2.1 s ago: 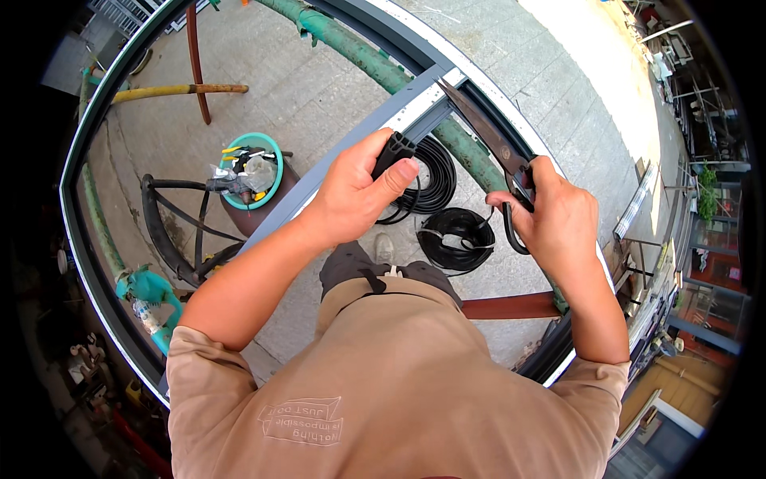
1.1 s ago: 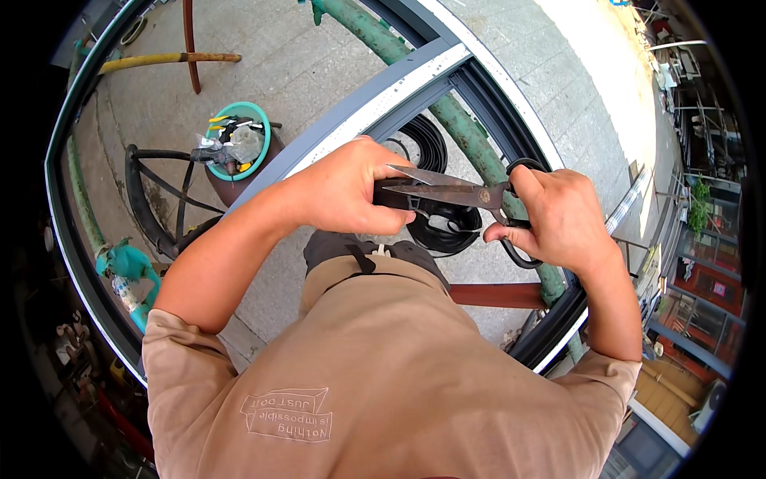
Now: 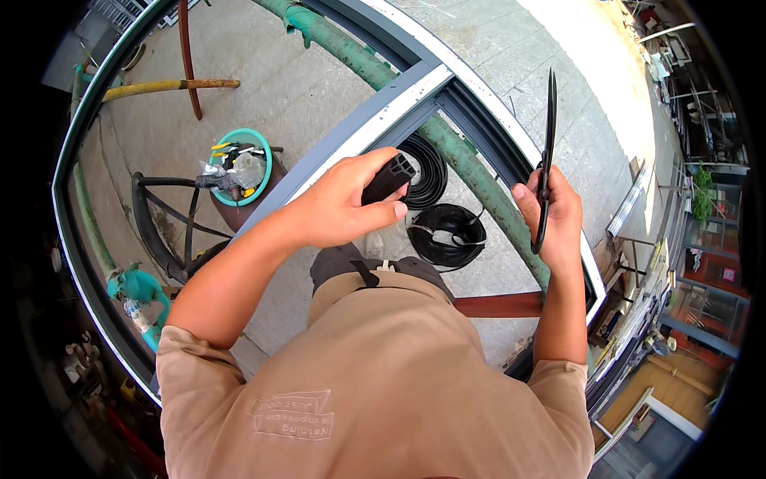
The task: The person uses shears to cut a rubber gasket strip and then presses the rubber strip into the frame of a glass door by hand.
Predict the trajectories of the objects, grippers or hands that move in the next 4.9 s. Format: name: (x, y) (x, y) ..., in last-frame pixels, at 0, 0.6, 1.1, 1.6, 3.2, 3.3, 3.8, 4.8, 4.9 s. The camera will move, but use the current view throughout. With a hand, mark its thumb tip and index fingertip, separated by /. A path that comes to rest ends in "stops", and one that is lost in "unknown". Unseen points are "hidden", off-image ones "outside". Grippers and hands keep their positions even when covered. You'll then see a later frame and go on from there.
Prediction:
large black-handled shears: (547, 162) (508, 167) (425, 167) (442, 174) (591, 289) stops
black rubber gasket strip: (388, 180) (377, 155) (367, 144) (388, 151) (407, 151) (411, 153) (417, 132) (388, 146) (390, 145)
left hand: (401, 216)/(398, 193) (382, 199)/(405, 143) (375, 191)/(393, 114) (391, 191)/(413, 155) (404, 188)/(416, 181) (405, 186)/(417, 179) (401, 167)/(397, 163) (368, 183)/(373, 152) (368, 177)/(378, 147)
right hand: (508, 189)/(533, 197) (469, 193)/(479, 200) (379, 199)/(396, 201) (385, 195)/(404, 196) (597, 305)/(601, 304) (601, 307)/(603, 307) (404, 155)/(409, 152) (410, 113)/(413, 115) (412, 112)/(416, 114)

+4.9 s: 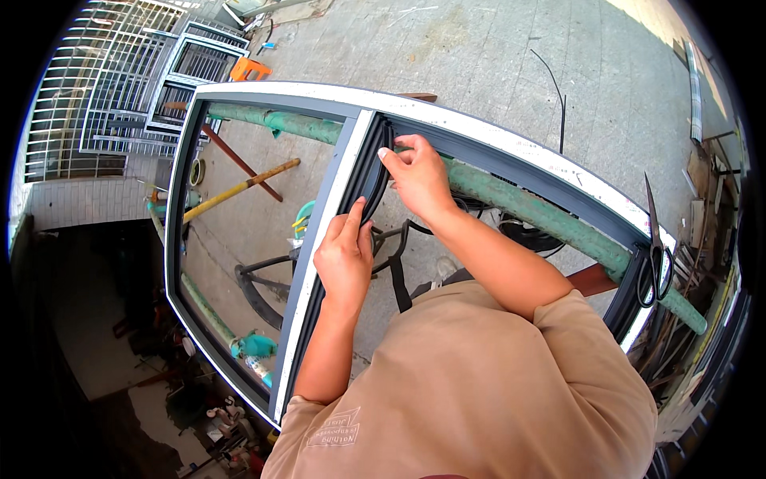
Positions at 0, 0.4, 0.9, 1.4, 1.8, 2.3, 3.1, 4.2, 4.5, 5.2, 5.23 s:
black rubber gasket strip: (377, 189) (370, 181) (367, 180) (367, 177) (365, 175) (363, 177) (359, 182) (360, 176) stops
left hand: (368, 224)/(361, 200) (363, 216)/(357, 194) (362, 212)/(357, 186) (359, 211)/(355, 185) (359, 211)/(353, 184) (356, 213)/(349, 187) (356, 217)/(344, 195) (351, 211)/(349, 200) stops
right hand: (381, 152)/(396, 146) (379, 145)/(394, 138) (373, 143)/(389, 137) (371, 138)/(381, 138) (370, 139)/(380, 138) (367, 143)/(373, 149) (365, 143)/(372, 147) (366, 135)/(372, 147) (365, 138)/(373, 140) (365, 148)/(373, 136) (365, 149)/(371, 137)

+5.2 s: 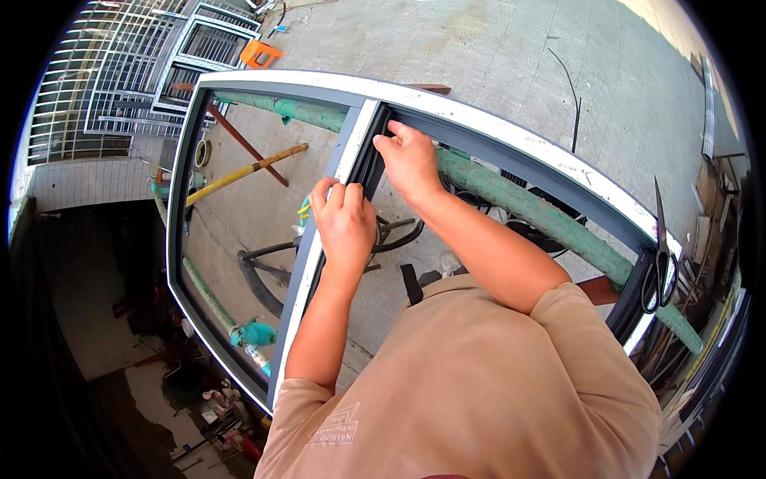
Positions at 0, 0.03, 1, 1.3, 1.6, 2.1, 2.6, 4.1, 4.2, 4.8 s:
left hand: (358, 202)/(359, 191) (357, 202)/(357, 191) (353, 204)/(352, 191) (353, 203)/(353, 191) (353, 202)/(354, 192) (357, 200)/(356, 191) (363, 199)/(363, 194) (398, 133)/(397, 135) stops
right hand: (379, 138)/(387, 126) (379, 139)/(385, 127) (366, 154)/(383, 126) (373, 151)/(387, 125) (367, 172)/(376, 154) (370, 143)/(376, 171) (375, 139)/(378, 163) (388, 104)/(343, 108) (386, 105)/(342, 109) (382, 111)/(342, 114)

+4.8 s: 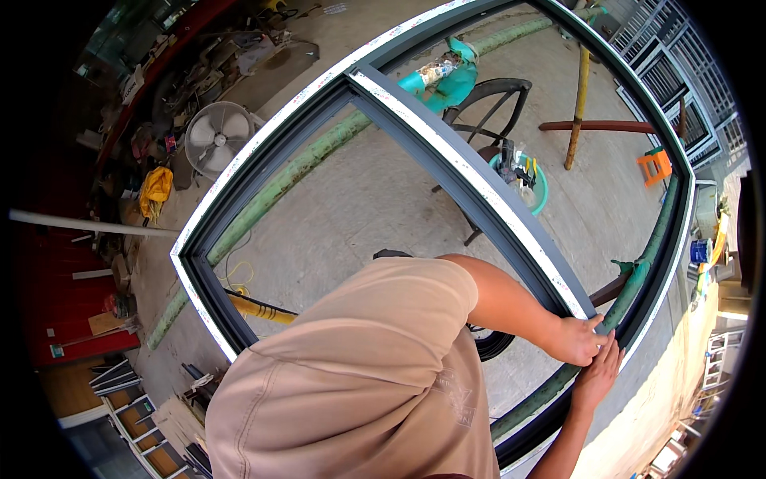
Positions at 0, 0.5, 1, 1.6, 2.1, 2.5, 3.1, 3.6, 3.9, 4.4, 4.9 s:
black rubber gasket strip: hidden hidden hidden (579, 341) (579, 338) (577, 333) (573, 329) (574, 325) (576, 328) (537, 328) (526, 307)
left hand: (577, 357)/(577, 353) (573, 357)/(572, 351) (566, 348)/(567, 346) (565, 337)/(568, 339) (567, 332)/(571, 336) (569, 328)/(597, 331) (565, 317)/(607, 311) stops
right hand: (598, 355)/(615, 330) (597, 357)/(612, 330) (593, 353)/(611, 327) (575, 348)/(606, 323) (575, 346)/(600, 323) (577, 343)/(598, 325) (574, 340)/(602, 318) (573, 334)/(596, 320) (575, 337)/(601, 318) (565, 340)/(577, 339) (531, 295)/(531, 286)

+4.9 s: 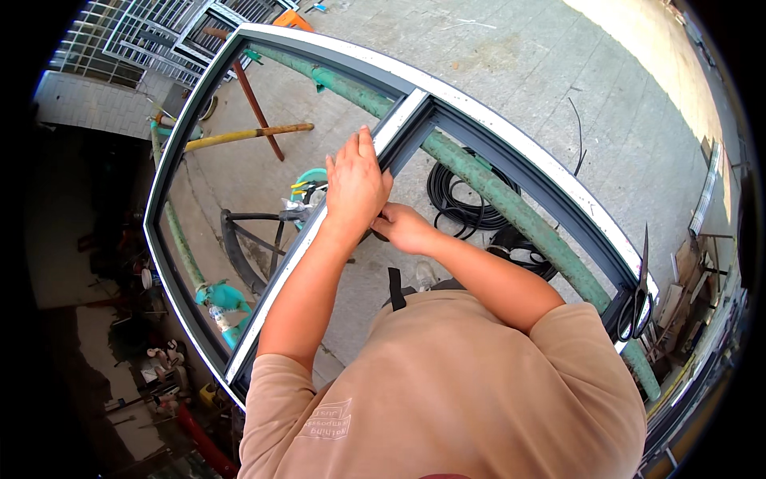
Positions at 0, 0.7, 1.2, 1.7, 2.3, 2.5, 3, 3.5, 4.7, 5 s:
black rubber gasket strip: (378, 228) (372, 253) (366, 254) (370, 241) (371, 227) (375, 226) (380, 217) (381, 215) (391, 206) hidden
left hand: (382, 174)/(361, 131) (371, 191)/(353, 145) (366, 188)/(351, 145) (368, 181)/(354, 140) (374, 173)/(365, 124) (375, 170)/(370, 122) (368, 173)/(374, 120) (366, 177)/(374, 122) (374, 178)/(377, 121) (388, 166)/(380, 125)
right hand: (366, 224)/(365, 218) (356, 232)/(352, 226) (348, 242)/(341, 225) (370, 227)/(369, 218) (467, 258)/(467, 264) (499, 268)/(496, 273) (457, 278)/(459, 281) (451, 278)/(459, 276) (453, 273)/(460, 276) (451, 271)/(454, 270)

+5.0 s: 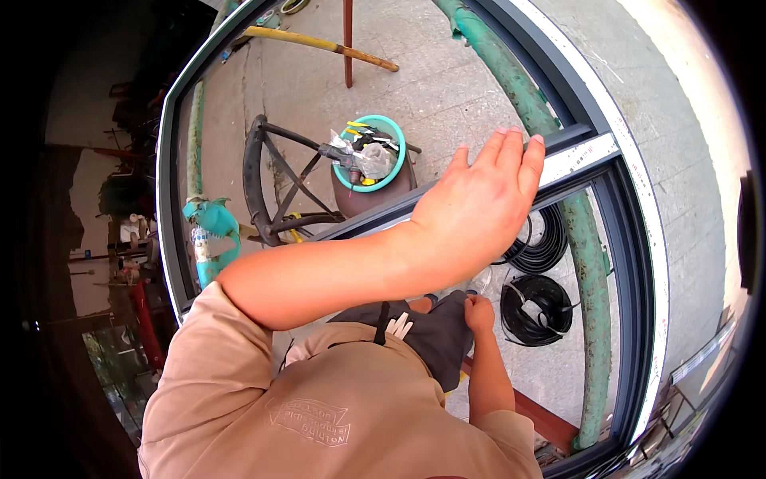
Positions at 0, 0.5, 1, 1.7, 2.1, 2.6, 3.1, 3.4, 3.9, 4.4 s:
black rubber gasket strip: hidden hidden hidden hidden hidden (517, 206) (463, 230) (455, 239) (434, 228) (422, 231)
left hand: (506, 194)/(531, 138) (560, 166)/(557, 122) (522, 152)/(505, 121) (539, 149)/(520, 113) (516, 177)/(501, 141) (469, 245)/(468, 196) (455, 267)/(439, 237) (441, 276)/(432, 265) (414, 259)/(398, 247) (412, 253)/(395, 244)
right hand: (467, 299)/(470, 299) (483, 248)/(491, 250) (464, 233)/(471, 230) (481, 264)/(490, 264) (483, 227)/(482, 203) (539, 211)/(516, 126) (512, 207)/(481, 144) (509, 204)/(482, 146) (497, 206)/(481, 152) (464, 216)/(463, 161)

